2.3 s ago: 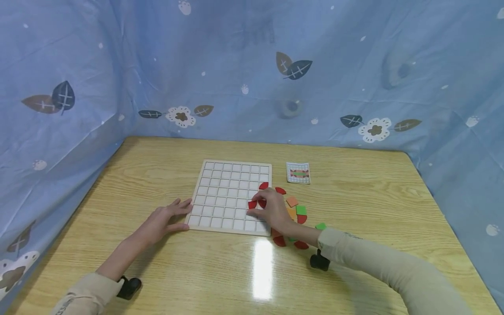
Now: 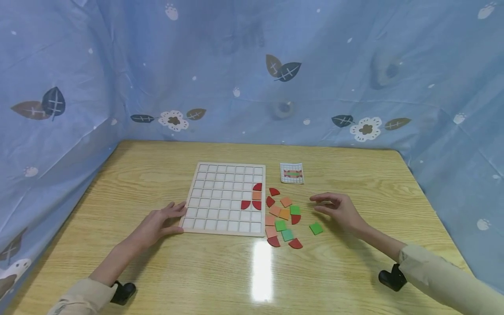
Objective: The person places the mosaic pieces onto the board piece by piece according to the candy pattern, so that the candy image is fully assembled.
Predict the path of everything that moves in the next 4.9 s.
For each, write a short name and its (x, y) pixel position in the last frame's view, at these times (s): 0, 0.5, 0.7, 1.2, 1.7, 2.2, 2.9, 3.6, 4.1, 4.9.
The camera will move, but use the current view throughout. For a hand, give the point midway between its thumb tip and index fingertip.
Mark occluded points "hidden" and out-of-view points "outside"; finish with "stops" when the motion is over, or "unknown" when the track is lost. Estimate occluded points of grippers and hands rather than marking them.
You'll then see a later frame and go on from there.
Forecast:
red quarter-circle tile: (274, 192) (274, 192) (274, 192) (274, 192) (272, 192) (274, 191) (257, 186) (248, 186) stops
right hand: (315, 205) (312, 226) (305, 216) (278, 195) (272, 192) (275, 192) (258, 188) (249, 187) (248, 188) (260, 180)

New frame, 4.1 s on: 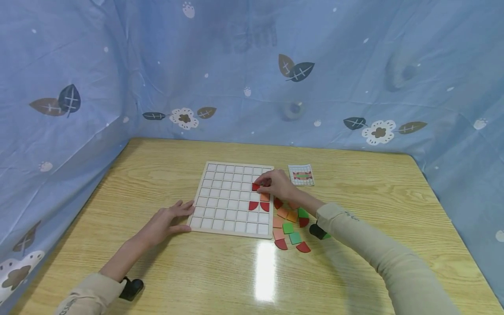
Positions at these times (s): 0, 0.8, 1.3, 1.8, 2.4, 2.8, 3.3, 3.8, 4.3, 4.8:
bright green square tile: (303, 214) (303, 214) (303, 214) (303, 214) (303, 214) (304, 214) (307, 211) (305, 207) (282, 201) (268, 197)
right hand: (257, 188) (269, 181) (304, 198) (322, 224) (310, 213) (307, 215) (311, 213) (309, 209) (287, 204) (271, 198)

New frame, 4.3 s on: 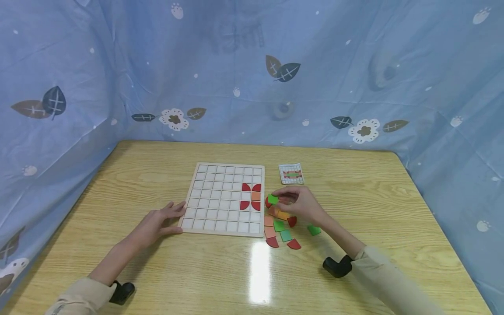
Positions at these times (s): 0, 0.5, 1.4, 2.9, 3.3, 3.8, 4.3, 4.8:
bright green square tile: (272, 199) (258, 196) (249, 196) stops
bright green square tile: (314, 230) (314, 230) (314, 230) (314, 230) (314, 230) (314, 230) (315, 229) (305, 219)
right hand: (277, 202) (261, 197) (251, 196) (270, 188) (306, 203) (321, 229) (318, 231) (309, 224)

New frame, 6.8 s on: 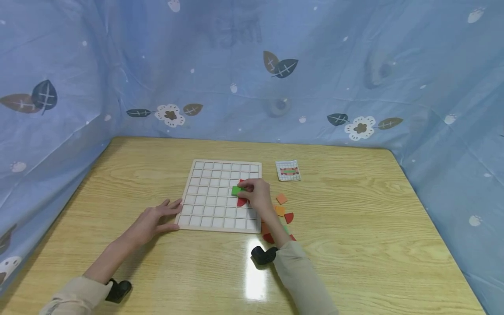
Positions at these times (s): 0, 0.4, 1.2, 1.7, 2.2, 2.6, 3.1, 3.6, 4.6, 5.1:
teal green square tile: (286, 230) (286, 230) (286, 230) (286, 230) (286, 230) (286, 230) (286, 230) (283, 233) (281, 234) (275, 216)
right hand: (238, 192) (235, 192) (236, 192) (236, 193) (256, 190) (285, 201) (292, 228) (288, 238) (284, 237) (278, 221)

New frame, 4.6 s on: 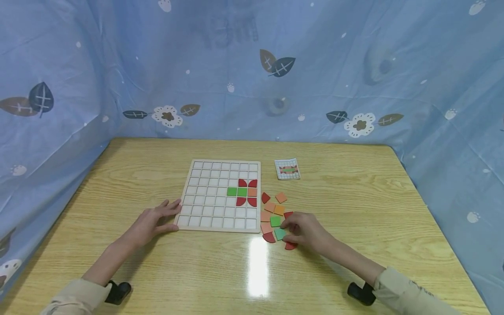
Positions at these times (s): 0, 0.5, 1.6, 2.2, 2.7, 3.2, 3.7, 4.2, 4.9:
teal green square tile: (280, 234) (274, 216) (228, 192) (223, 192) stops
right hand: (284, 237) (277, 220) (229, 192) (224, 192) (224, 191) (224, 192) (247, 184) (277, 200) (281, 225)

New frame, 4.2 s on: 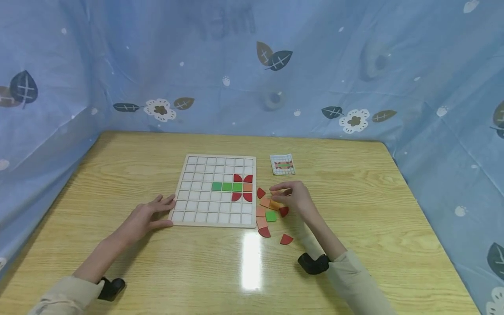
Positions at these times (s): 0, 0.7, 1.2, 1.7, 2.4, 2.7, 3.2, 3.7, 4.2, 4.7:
bright green square tile: (271, 216) (275, 217) (275, 218) (267, 207) (237, 183) (228, 184) (216, 186) (208, 187) stops
right hand: (273, 195) (278, 220) (278, 220) (270, 210) (239, 186) (231, 186) (217, 187) (209, 187) stops

